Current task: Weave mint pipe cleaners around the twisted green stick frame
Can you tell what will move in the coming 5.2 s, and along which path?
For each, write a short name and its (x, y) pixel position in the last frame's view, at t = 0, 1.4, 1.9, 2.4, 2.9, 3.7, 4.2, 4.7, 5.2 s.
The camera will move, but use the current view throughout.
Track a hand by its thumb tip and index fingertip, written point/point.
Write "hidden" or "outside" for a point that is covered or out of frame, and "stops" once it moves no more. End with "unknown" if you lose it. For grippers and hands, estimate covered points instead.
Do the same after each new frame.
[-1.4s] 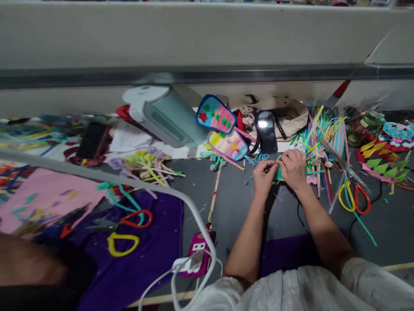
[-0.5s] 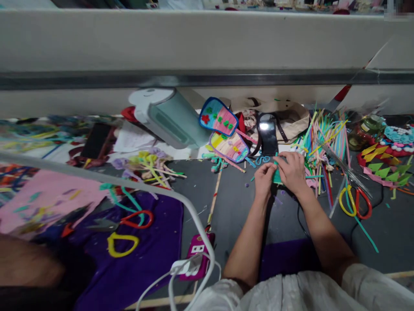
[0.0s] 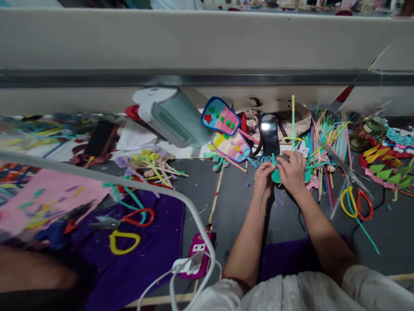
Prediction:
mint pipe cleaner woven boat with twisted green mast: (289, 174) (287, 172) (286, 172) (286, 174) (284, 176) (276, 167) (277, 167) (274, 166) (279, 166)
left hand: (277, 166)/(272, 167) (281, 168)/(276, 166) (281, 168)/(275, 166) (282, 168)/(280, 170) (277, 166)/(277, 169) (258, 161)/(257, 164) (259, 161)/(258, 163) (257, 159)/(256, 156) (262, 157)/(259, 158)
right hand: (279, 164)/(277, 159) (281, 165)/(276, 160) (283, 162)/(280, 163) (282, 162)/(280, 163) (282, 163)/(278, 161) (294, 155)/(293, 157) (291, 154)/(292, 160) (288, 154)/(290, 161) (293, 153)/(294, 158)

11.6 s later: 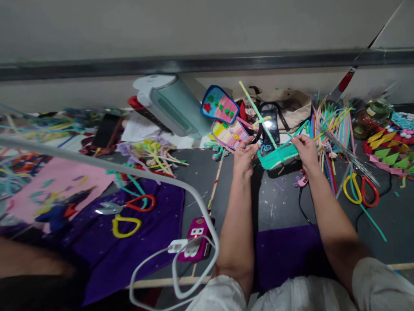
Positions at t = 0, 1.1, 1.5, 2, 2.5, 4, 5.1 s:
mint pipe cleaner woven boat with twisted green mast: (278, 155) (275, 156) (274, 156) (277, 155) (276, 156) (269, 155) (271, 145)
left hand: (260, 145)/(253, 138) (256, 146)/(258, 146) (256, 148)/(258, 146) (256, 145)/(255, 140) (257, 141)/(256, 139) unknown
right hand: (291, 137)/(293, 142) (287, 139)/(287, 145) (285, 140)/(285, 145) (291, 135)/(292, 141) (288, 137)/(290, 142) (284, 138)/(286, 141) (290, 136)/(293, 136)

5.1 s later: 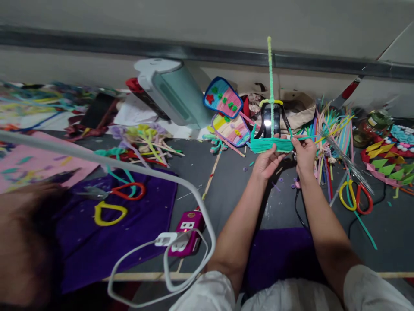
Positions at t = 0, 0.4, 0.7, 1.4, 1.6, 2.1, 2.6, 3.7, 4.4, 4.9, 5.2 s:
mint pipe cleaner woven boat with twisted green mast: (272, 144) (273, 144) (273, 144) (264, 144) stops
left hand: (278, 143)/(277, 132) (278, 143)/(275, 131) (279, 142)/(275, 133) (270, 139)/(266, 135) (271, 139)/(266, 135) (273, 138)/(269, 139) (270, 135)/(267, 138) (273, 136)/(269, 138) (277, 137)/(271, 136) (279, 138)/(273, 139) (278, 139)/(272, 141)
right hand: (292, 138)/(295, 137) (292, 137)/(294, 138) (292, 137)/(295, 138) (283, 138)/(287, 140) (283, 139)/(286, 140) (284, 138)/(286, 138) (285, 138)/(286, 138) (284, 137)/(286, 139) (288, 136)/(293, 137) (287, 136)/(287, 139) (282, 140)/(283, 141)

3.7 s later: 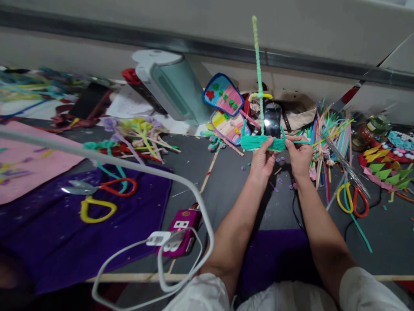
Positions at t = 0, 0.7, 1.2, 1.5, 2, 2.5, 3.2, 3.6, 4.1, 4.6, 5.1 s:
left hand: (274, 136)/(270, 138) (277, 137)/(272, 137) (280, 138)/(273, 140) (279, 140)/(273, 141) (280, 141)/(274, 141) (281, 142)/(276, 142) (276, 140)/(272, 140) (280, 143)/(277, 142) (280, 142)/(277, 143) (280, 143)/(276, 143) (277, 142)/(274, 142)
right hand: (285, 138)/(287, 140) (289, 137)/(294, 138) (288, 137)/(287, 140) (283, 141)/(284, 141) (283, 142)/(291, 128) (282, 143)/(280, 141) (288, 139)/(291, 140) (289, 139)/(294, 140) (285, 142)/(287, 143) (285, 144)/(287, 133) (285, 144)/(284, 143)

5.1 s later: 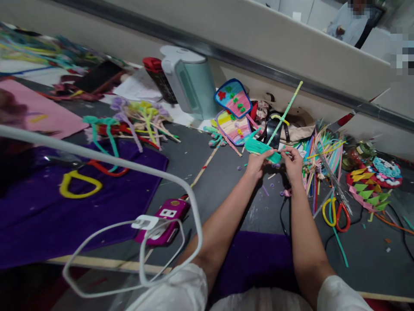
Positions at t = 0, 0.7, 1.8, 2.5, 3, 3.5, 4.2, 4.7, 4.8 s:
right hand: (282, 153)/(282, 152) (288, 149)/(293, 149) (288, 151)/(287, 153) (286, 151)/(290, 143) (287, 150)/(288, 151) (292, 147)/(296, 149) (289, 149)/(288, 153) (287, 152)/(292, 143) (287, 152)/(287, 143)

